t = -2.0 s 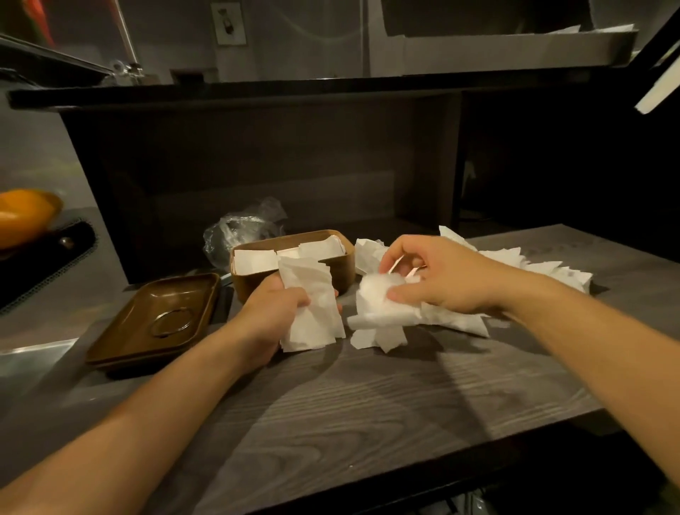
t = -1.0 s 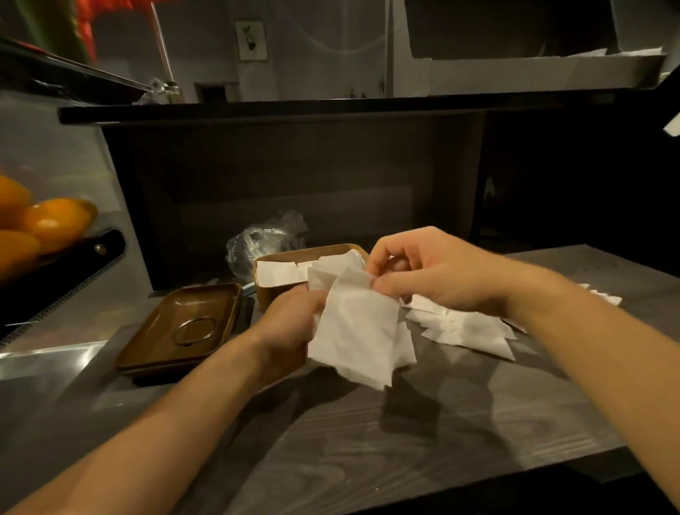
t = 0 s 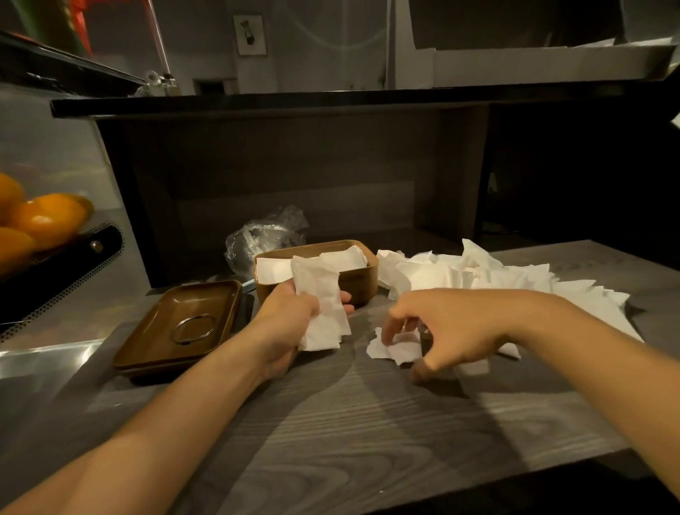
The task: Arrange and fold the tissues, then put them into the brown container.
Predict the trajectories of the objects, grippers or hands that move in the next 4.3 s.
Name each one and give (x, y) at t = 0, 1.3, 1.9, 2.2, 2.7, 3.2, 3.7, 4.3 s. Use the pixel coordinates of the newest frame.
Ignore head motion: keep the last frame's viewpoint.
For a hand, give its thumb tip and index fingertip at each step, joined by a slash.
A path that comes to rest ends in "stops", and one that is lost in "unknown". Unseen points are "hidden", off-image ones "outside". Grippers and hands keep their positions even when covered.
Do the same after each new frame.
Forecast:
stack of folded white tissues: (321, 304) (341, 315) (343, 316) (336, 310) (362, 330) (348, 315) (349, 326) (363, 323)
left hand: (319, 305)/(322, 270) (338, 311)/(343, 278) (336, 318)/(348, 284) (336, 303)/(338, 276) (340, 253)/(379, 266) (366, 293)/(368, 281) (365, 268)/(390, 283) (359, 325)/(360, 288)
right hand: (403, 372)/(382, 346) (472, 280)/(463, 284) (447, 271)/(452, 277) (437, 247)/(443, 246) (349, 268)/(348, 263) (385, 220)/(380, 233) (344, 283)/(350, 269) (378, 321)/(368, 298)

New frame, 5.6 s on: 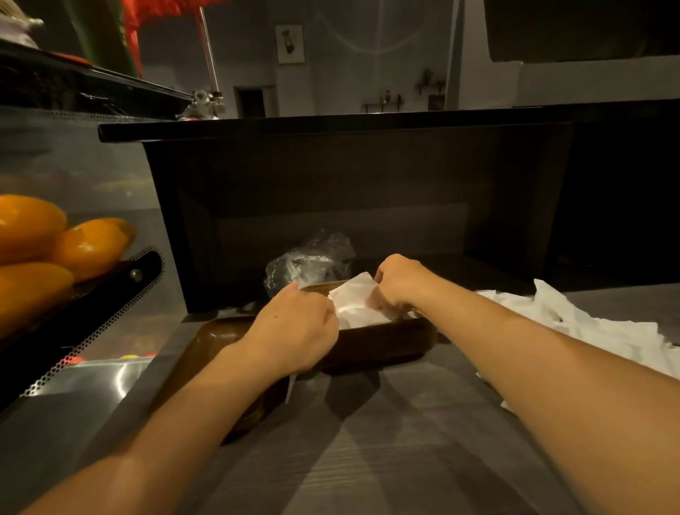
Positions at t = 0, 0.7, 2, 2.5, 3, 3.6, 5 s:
stack of folded white tissues: (356, 304) (361, 309) (379, 315) stops
pile of loose white tissues: (563, 324) (563, 324) (541, 361) (528, 396) (424, 420) (400, 457) (411, 499)
long flat white tissue: hidden hidden outside outside (563, 507) (543, 513) (543, 513)
left hand: (333, 303)/(336, 321) (355, 319)/(356, 301) (611, 364)/(564, 334) (641, 443)/(573, 350) (495, 455)/(450, 358) (440, 366)/(441, 366) (458, 321)/(455, 318)
right hand: (373, 304)/(375, 290) (371, 304)/(361, 300) (637, 417)/(616, 350) (589, 438)/(570, 384) (477, 355)/(440, 352) (480, 448)/(466, 416) (420, 282)/(409, 278)

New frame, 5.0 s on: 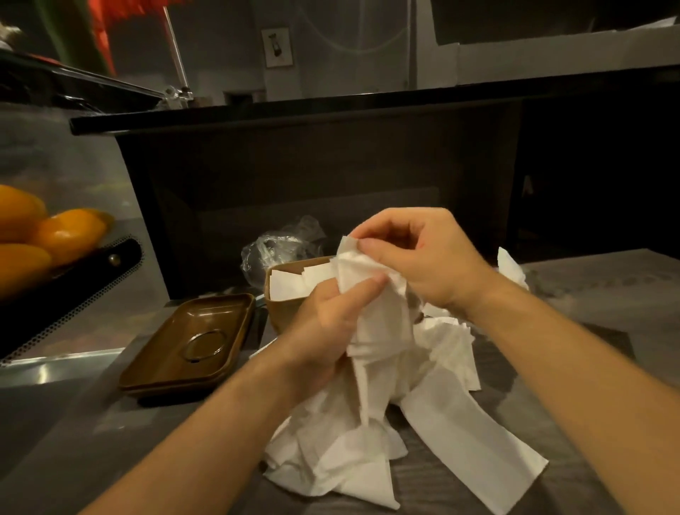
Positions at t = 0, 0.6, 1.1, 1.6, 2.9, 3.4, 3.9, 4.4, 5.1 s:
stack of folded white tissues: (374, 299) (335, 268) (351, 274) (355, 289) (357, 288) (270, 279) (283, 288) (290, 281) (290, 283)
left hand: (391, 272)/(396, 275) (323, 255)/(347, 254) (360, 283)/(339, 251) (362, 275)/(340, 248) (357, 237)/(374, 237) (285, 265)/(285, 243) (294, 265)/(307, 264) (298, 261)/(316, 263) (299, 261)/(313, 260)
right hand: (360, 243)/(350, 239) (346, 293)/(352, 283) (377, 258)/(380, 243) (369, 275)/(361, 270) (368, 258)/(359, 263) (376, 307)/(363, 308) (304, 366)/(285, 363) (289, 355)/(272, 350) (290, 370)/(278, 361)

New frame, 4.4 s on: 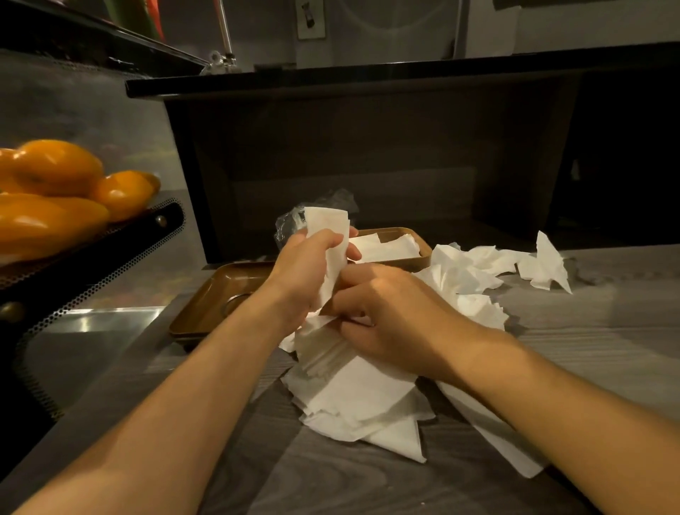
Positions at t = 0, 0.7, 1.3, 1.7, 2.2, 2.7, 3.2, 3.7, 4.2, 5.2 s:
stack of folded white tissues: (329, 250) (329, 251) (365, 286) (368, 296) (366, 299) (368, 292) (364, 291) (313, 242) (318, 249) (330, 248)
left hand: (338, 230)/(355, 233) (339, 230)/(353, 230) (341, 218)/(398, 253) (365, 234)/(394, 252) (353, 231)/(394, 250) (348, 225)/(395, 249) (390, 283)/(413, 270) (332, 246)/(339, 216) (332, 259)/(339, 229) (339, 225)/(366, 238)
right hand: (327, 318)/(311, 312) (327, 333)/(315, 324) (373, 251)/(373, 247) (369, 259)/(386, 231) (371, 269)/(381, 260) (381, 243)/(387, 239) (371, 248)/(375, 236) (367, 267)/(367, 260) (321, 340)/(320, 330) (371, 257)/(363, 271)

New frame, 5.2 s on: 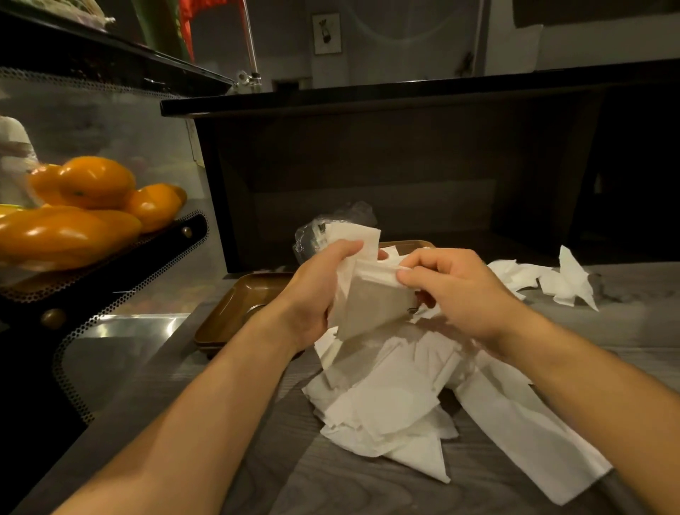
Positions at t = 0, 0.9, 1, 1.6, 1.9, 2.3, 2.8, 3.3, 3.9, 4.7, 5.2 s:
stack of folded white tissues: (353, 260) (354, 267) (355, 267) (358, 266) (364, 266) (364, 265) (399, 294) (356, 274) (318, 259) (303, 245) (347, 272)
left hand: (362, 238)/(388, 251) (381, 248)/(373, 247) (381, 255)/(374, 250) (387, 255)/(371, 245) (389, 252)/(373, 244) (387, 256)/(377, 247) (379, 218)/(439, 254) (369, 270)/(371, 244) (327, 237)/(323, 236) (305, 229)/(302, 229) (355, 227)/(391, 248)
right hand: (393, 270)/(385, 284) (405, 267)/(404, 260) (406, 266)/(406, 259) (412, 251)/(412, 251) (417, 247)/(419, 248) (409, 254)/(412, 230) (396, 241)/(401, 239) (424, 402)/(401, 368) (351, 294)/(354, 295) (323, 323)/(308, 306) (386, 243)/(373, 237)

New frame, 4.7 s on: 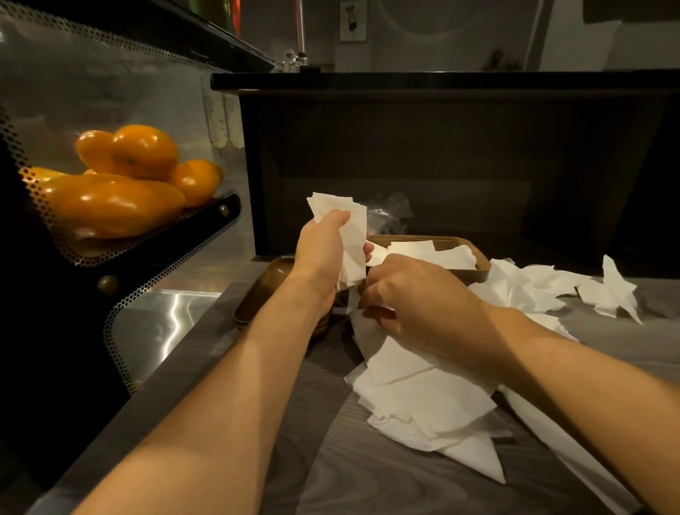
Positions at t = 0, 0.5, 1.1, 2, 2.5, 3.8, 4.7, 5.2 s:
stack of folded white tissues: (345, 234) (398, 264) (451, 305) (452, 290) (451, 314) (463, 289) (479, 261) (523, 222)
left hand: (349, 217)/(345, 217) (411, 219)/(446, 243) (442, 219)/(494, 258) (448, 232)/(476, 250) (452, 311)/(475, 284) (478, 306)/(464, 279) (476, 222)/(471, 223) (396, 241)/(405, 238)
right hand: (360, 314)/(345, 295) (450, 237)/(437, 230) (442, 243)/(444, 237) (485, 237)/(475, 240) (449, 286)/(443, 249) (473, 289)/(465, 276) (470, 247)/(465, 232) (527, 198)/(531, 199)

